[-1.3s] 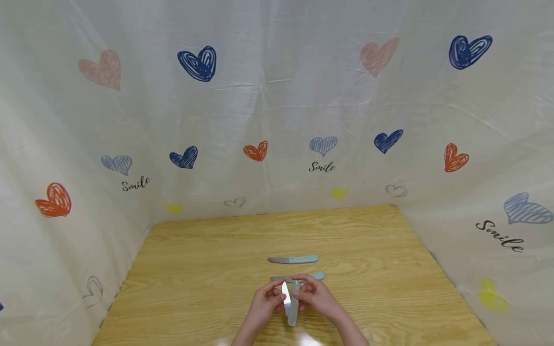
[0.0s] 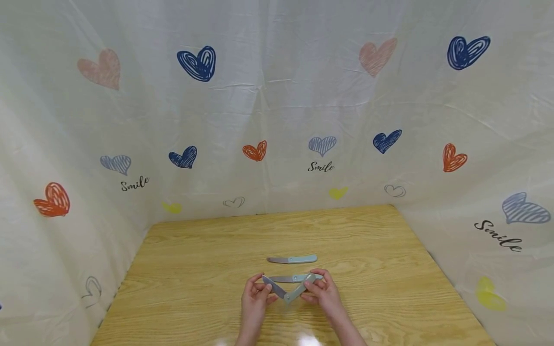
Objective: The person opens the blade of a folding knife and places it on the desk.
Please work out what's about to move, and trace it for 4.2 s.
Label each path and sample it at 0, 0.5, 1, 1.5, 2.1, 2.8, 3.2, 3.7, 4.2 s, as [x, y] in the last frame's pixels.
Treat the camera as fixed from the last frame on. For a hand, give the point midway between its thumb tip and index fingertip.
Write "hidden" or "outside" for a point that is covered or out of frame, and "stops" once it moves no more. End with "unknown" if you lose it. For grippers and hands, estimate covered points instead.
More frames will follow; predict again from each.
folding knife with gray-green handle: [288, 295] [290, 285] [290, 281] [289, 281] [289, 278] [291, 278] [289, 281] [292, 294] [296, 298]
left hand: [263, 283] [261, 283] [261, 282] [260, 283] [258, 283] [262, 287] [259, 292] [266, 309] [269, 309]
right hand: [305, 280] [311, 276] [314, 276] [314, 277] [314, 277] [316, 278] [311, 287] [316, 299] [316, 304]

